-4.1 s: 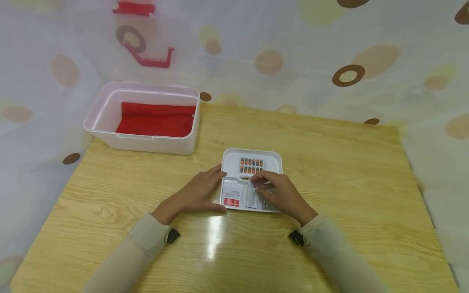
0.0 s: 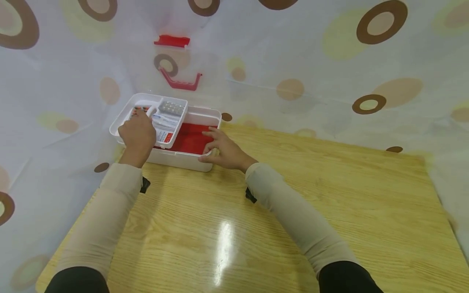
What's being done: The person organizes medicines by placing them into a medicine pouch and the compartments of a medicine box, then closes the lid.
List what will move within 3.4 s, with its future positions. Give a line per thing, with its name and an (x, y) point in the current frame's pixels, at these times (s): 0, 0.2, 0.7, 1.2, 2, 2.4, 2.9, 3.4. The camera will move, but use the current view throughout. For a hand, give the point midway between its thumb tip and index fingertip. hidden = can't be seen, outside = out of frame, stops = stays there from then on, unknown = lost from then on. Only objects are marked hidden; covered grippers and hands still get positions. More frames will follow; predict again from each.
left hand: (154, 119) (156, 121) (156, 121) (157, 123) (158, 125) (159, 124) (171, 128) (160, 122)

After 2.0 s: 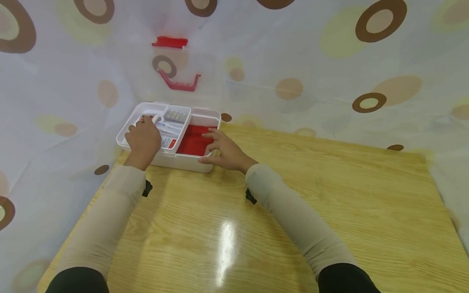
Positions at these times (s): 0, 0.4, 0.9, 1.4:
left hand: (157, 127) (158, 125) (169, 129) (159, 124)

